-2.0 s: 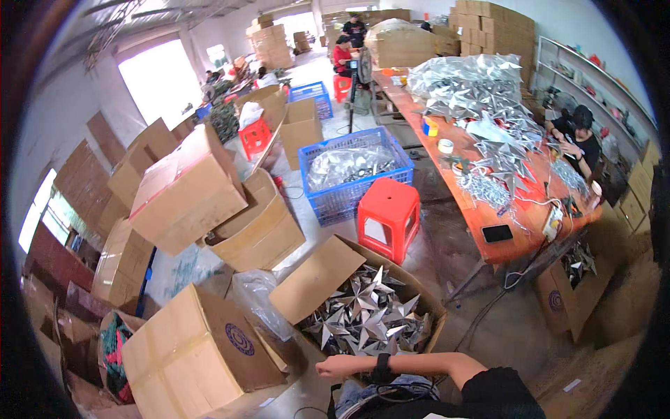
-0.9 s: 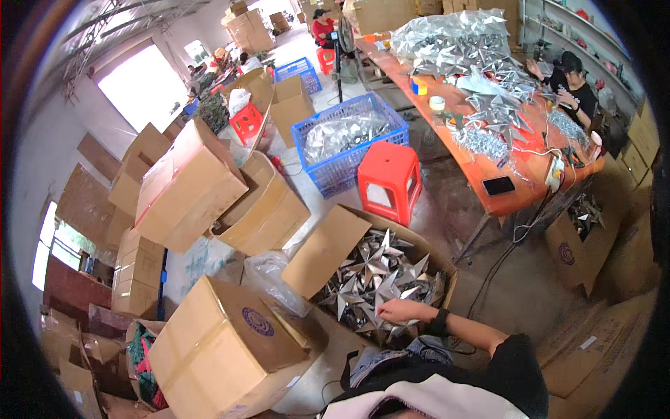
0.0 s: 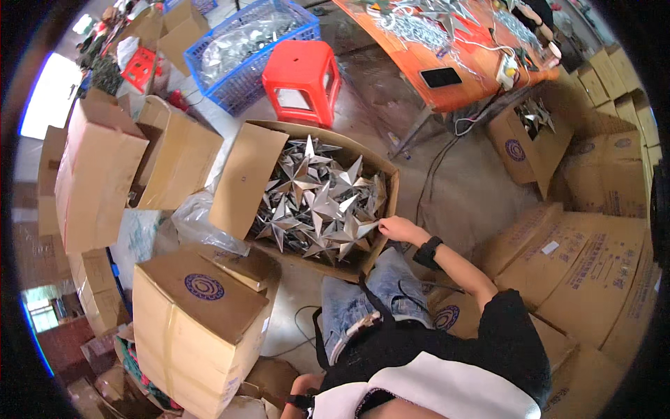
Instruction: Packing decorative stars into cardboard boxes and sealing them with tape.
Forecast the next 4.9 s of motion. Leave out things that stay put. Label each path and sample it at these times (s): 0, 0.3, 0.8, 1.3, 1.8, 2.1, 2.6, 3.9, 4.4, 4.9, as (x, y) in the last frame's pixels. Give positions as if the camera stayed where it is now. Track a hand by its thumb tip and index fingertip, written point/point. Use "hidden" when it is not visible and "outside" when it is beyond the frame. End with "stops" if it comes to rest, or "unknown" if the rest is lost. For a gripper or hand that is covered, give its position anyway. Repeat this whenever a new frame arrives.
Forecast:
cardboard box of silver stars: (312, 199) (312, 199) (312, 199) (324, 205) (333, 203) (337, 203) (340, 205) (320, 199) (296, 197) (293, 196)
left hand: (319, 362)/(319, 360) (322, 341)/(322, 342) (299, 282)/(301, 283) (286, 307)/(288, 309) (344, 282)/(343, 278) (377, 262)/(372, 248) (375, 247)/(373, 233) (361, 256)/(359, 234) (332, 253)/(334, 236) (337, 253)/(338, 240)
right hand: (381, 229)/(382, 228) (409, 239)/(411, 242) (376, 278)/(379, 275) (355, 290)/(367, 277) (363, 288)/(365, 284) (353, 282)/(355, 275) (358, 276)/(362, 272) (373, 237)/(379, 223) (356, 235)/(360, 215) (340, 234)/(341, 215)

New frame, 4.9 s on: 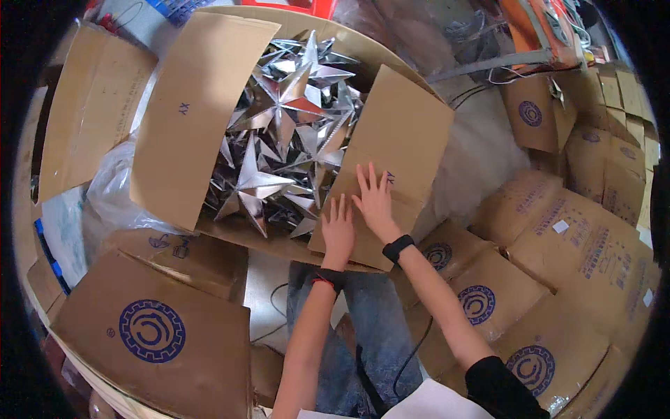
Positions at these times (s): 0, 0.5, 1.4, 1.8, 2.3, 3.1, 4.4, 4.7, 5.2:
cardboard box of silver stars: (288, 136) (288, 136) (298, 133) (278, 137) (269, 153) (293, 192) (248, 183) (288, 131) (300, 125)
left hand: (348, 224)/(348, 203) (341, 246)/(339, 228) (265, 288)/(262, 281) (286, 313)/(283, 307) (278, 335)/(277, 330) (259, 273)/(265, 266) (319, 257)/(293, 238) (302, 196)/(299, 171) (287, 189)/(285, 162)
right hand: (353, 195)/(359, 165) (351, 190)/(363, 160) (382, 264)/(384, 255) (368, 260)/(372, 256) (358, 260)/(362, 257) (376, 280)/(375, 275) (449, 280)/(440, 276) (397, 278)/(399, 259) (355, 219)/(343, 191)

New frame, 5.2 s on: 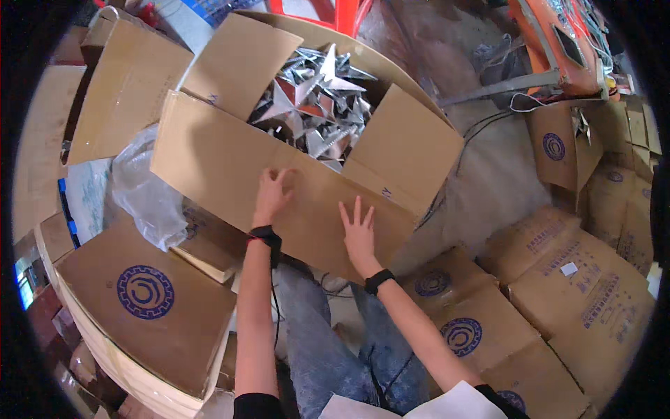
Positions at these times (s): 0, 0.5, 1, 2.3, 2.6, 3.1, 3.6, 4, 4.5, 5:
cardboard box of silver stars: (309, 136) (308, 130) (311, 130) (327, 125) (334, 127) (297, 158) (306, 161) (307, 159) (334, 155) (353, 148)
left hand: (290, 193)/(291, 168) (344, 195)/(312, 169) (343, 194)/(313, 166) (352, 201)/(330, 176) (349, 202)/(328, 176) (328, 231)/(315, 204) (317, 234)/(308, 209) (314, 234)/(304, 210) (312, 241)/(303, 213) (310, 240)/(301, 214)
right hand: (350, 231)/(341, 202) (362, 220)/(356, 190) (357, 213)/(354, 184) (456, 143)/(449, 145) (449, 140)/(453, 143) (441, 201)/(445, 204) (431, 198)/(429, 199) (429, 207)/(425, 203) (441, 198)/(439, 196) (456, 203)/(456, 200)

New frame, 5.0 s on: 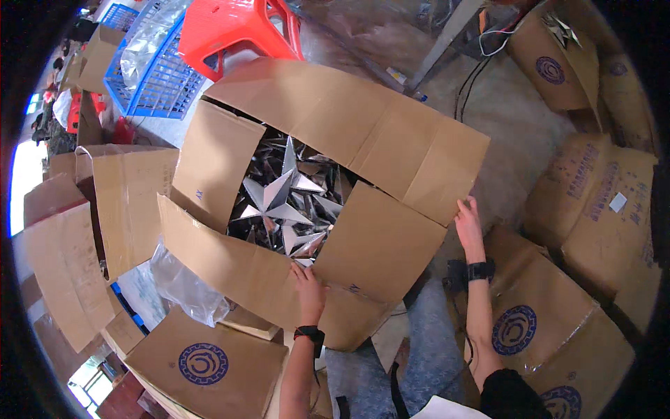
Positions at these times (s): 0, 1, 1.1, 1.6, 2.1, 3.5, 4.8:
cardboard box of silver stars: (309, 209) (271, 243) (267, 247) (274, 242) (273, 243) (273, 172) (273, 172)
left hand: (328, 288)/(310, 269) (325, 286)/(310, 270) (321, 284)/(304, 267) (304, 273)/(273, 262) (309, 286)/(282, 264) (294, 384)/(294, 367) (148, 361)/(145, 345)
right hand: (460, 202)/(460, 198) (433, 279)/(428, 266) (425, 271)/(418, 259) (334, 230)/(306, 215) (341, 237)/(310, 217) (430, 346)/(433, 342) (430, 321)/(433, 320)

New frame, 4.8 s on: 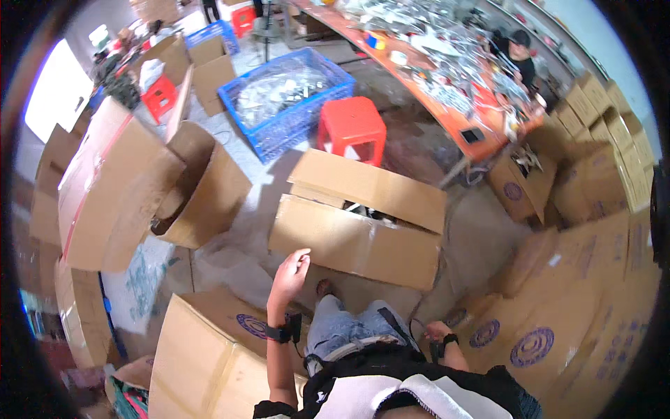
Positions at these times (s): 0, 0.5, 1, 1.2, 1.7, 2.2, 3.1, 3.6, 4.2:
left hand: (308, 260)/(308, 251) (253, 281)/(252, 272) (216, 255)/(215, 246) (200, 232)/(200, 223) (197, 179)/(201, 178) (202, 179)/(208, 178) (265, 110)/(270, 113) (264, 111)/(269, 114) (269, 88)/(272, 90)
right hand: (427, 333)/(428, 333) (385, 245)/(387, 247) (402, 284)/(403, 288) (399, 280)/(400, 284) (348, 245)/(347, 251) (333, 255)/(331, 260) (305, 272)/(303, 273) (290, 208)/(290, 213) (356, 92)/(356, 94)

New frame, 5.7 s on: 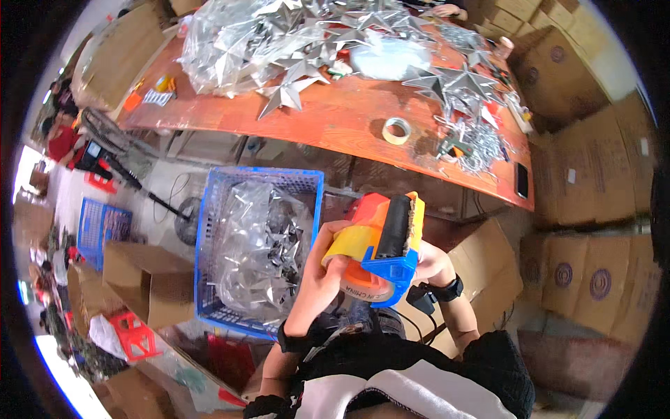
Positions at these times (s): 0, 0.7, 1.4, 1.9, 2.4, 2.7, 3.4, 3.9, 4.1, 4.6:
blue and orange tape dispenser with yellow roll: (377, 251) (385, 393) (414, 381) (417, 376) (428, 370) (431, 366) (446, 354) (446, 357) (447, 359) (443, 362)
left hand: (350, 255)/(350, 226) outside/(318, 397) outside outside outside outside (361, 417)/outside outside outside outside
right hand: (405, 290)/(380, 257) outside/(374, 397) (416, 404)/(416, 393) (426, 396)/(430, 390) (429, 387)/(442, 385) (436, 382)/(451, 380) (448, 373)/(462, 367) (448, 370)/(459, 367) (447, 371)/(457, 367) (443, 375)/(452, 371)

